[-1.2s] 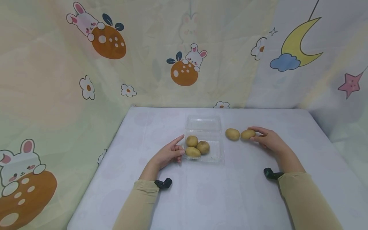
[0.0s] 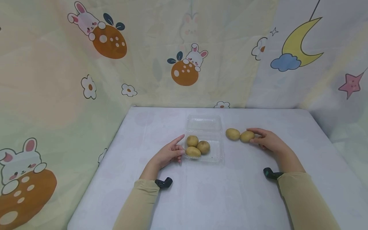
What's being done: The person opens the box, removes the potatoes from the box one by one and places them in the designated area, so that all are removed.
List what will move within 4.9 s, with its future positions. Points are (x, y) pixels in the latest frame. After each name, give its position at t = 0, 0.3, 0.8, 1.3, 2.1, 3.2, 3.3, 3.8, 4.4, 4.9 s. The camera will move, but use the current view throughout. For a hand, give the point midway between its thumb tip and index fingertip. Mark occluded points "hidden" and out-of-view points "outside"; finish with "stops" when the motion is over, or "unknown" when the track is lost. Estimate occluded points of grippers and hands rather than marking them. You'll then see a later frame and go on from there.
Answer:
right hand: (250, 136) (250, 135) (250, 136) (250, 136) (250, 136) (253, 132) (254, 131) (244, 124) (227, 129) (218, 135)

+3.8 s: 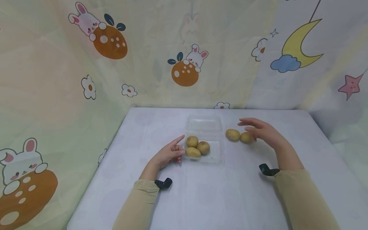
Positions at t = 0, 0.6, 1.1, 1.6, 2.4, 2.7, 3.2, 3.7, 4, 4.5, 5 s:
right hand: (244, 125) (227, 130) (218, 136) (213, 137) (207, 145) (206, 146) stops

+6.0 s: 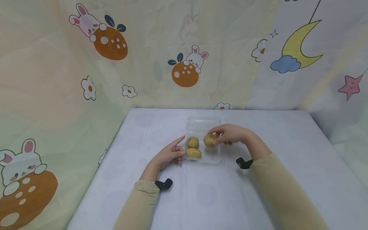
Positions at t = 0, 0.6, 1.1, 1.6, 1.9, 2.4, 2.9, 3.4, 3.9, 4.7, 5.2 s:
round brownish potato: (210, 140) (224, 136) (233, 142) (236, 145) (236, 147) stops
right hand: (212, 141) (227, 137) (237, 141) (239, 145) (239, 146) (239, 147) (239, 147) (239, 146) (240, 145) (240, 139) (227, 135)

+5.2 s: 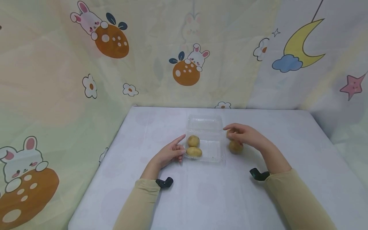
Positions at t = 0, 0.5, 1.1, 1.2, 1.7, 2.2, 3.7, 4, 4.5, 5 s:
right hand: (228, 134) (216, 134) (206, 135) (205, 135) (200, 136) (197, 139) (195, 141) stops

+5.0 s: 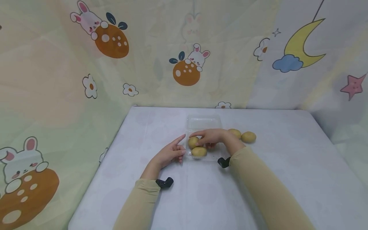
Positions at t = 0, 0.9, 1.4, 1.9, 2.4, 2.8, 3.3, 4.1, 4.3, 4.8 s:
round yellow potato: (194, 142) (196, 141) (198, 138) (201, 135) (209, 133) (219, 133) (233, 135) (250, 141) (251, 144) (251, 148)
right hand: (193, 142) (194, 142) (196, 139) (201, 136) (209, 134) (219, 134) (234, 136) (253, 142) (253, 143) (254, 148)

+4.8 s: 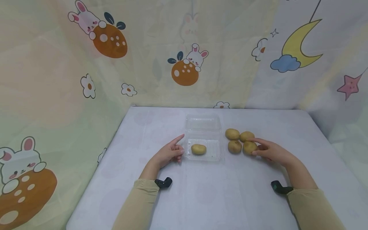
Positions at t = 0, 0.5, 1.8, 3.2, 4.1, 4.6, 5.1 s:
right hand: (252, 147) (250, 149) (252, 147) (256, 144) (251, 140) (240, 136) (226, 135)

